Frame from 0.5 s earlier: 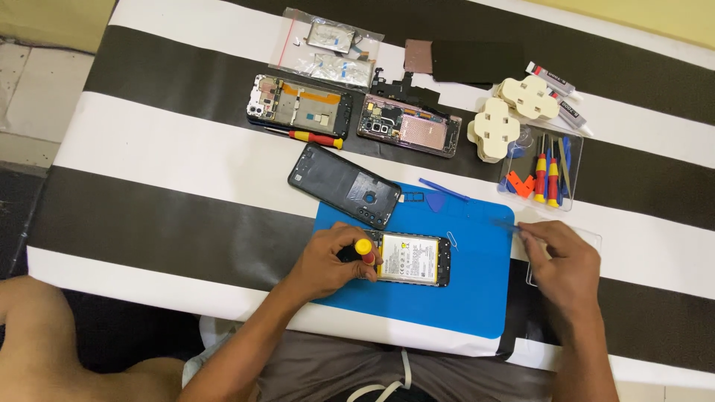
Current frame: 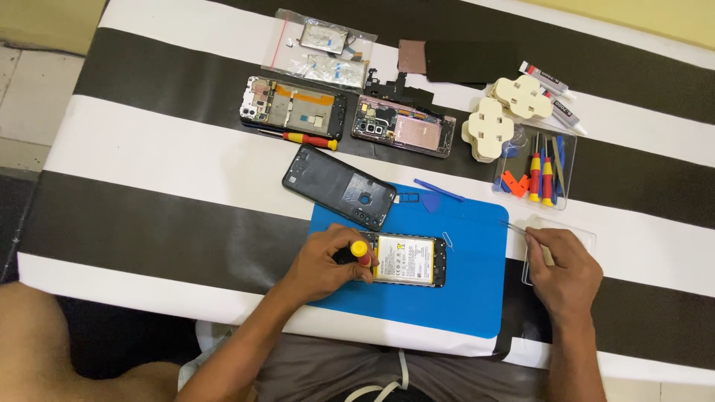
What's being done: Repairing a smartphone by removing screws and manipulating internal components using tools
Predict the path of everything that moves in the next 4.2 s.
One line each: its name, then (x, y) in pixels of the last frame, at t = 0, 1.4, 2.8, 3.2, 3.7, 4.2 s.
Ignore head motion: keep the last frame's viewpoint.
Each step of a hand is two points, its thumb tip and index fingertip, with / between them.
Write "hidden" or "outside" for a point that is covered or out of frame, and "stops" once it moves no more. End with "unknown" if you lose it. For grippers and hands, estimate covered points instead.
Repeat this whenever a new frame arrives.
red and yellow screwdriver: (363, 255) (364, 254) (389, 263) (417, 234) (419, 229) (455, 220)
metal tweezers: (527, 233) (502, 228) (518, 240) stops
left hand: (373, 277)/(370, 258) (376, 279)/(364, 262) (390, 272)/(389, 264) (353, 290)/(359, 223) (349, 277)/(362, 227) (338, 270)/(363, 227)
right hand: (530, 236)/(527, 231) (502, 226)/(498, 220) (384, 278)/(392, 248) (419, 241)/(439, 211) (419, 233)/(446, 203) (472, 209)/(497, 188)

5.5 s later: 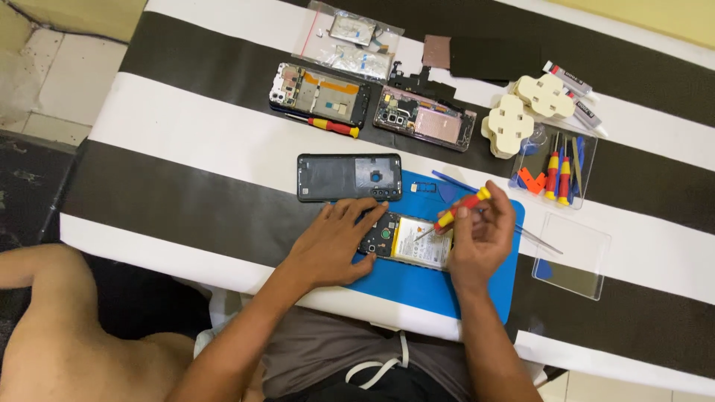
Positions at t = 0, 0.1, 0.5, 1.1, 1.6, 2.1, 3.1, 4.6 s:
red and yellow screwdriver: (452, 216) (442, 220) (460, 216) (405, 244) (404, 244) (405, 244) (386, 250) (382, 250)
left hand: (371, 255)/(385, 207) (370, 258)/(386, 207) (367, 257)/(386, 209) (370, 256)/(385, 207) (369, 256)/(385, 208) (369, 256)/(384, 208) (385, 253)/(381, 250) (387, 269)/(386, 236)
right hand: (467, 209)/(492, 184) (454, 218)/(481, 193) (471, 213)/(503, 193) (403, 253)/(421, 231) (404, 251)/(422, 233) (402, 250)/(420, 234) (391, 250)/(379, 253) (387, 254)/(383, 250)

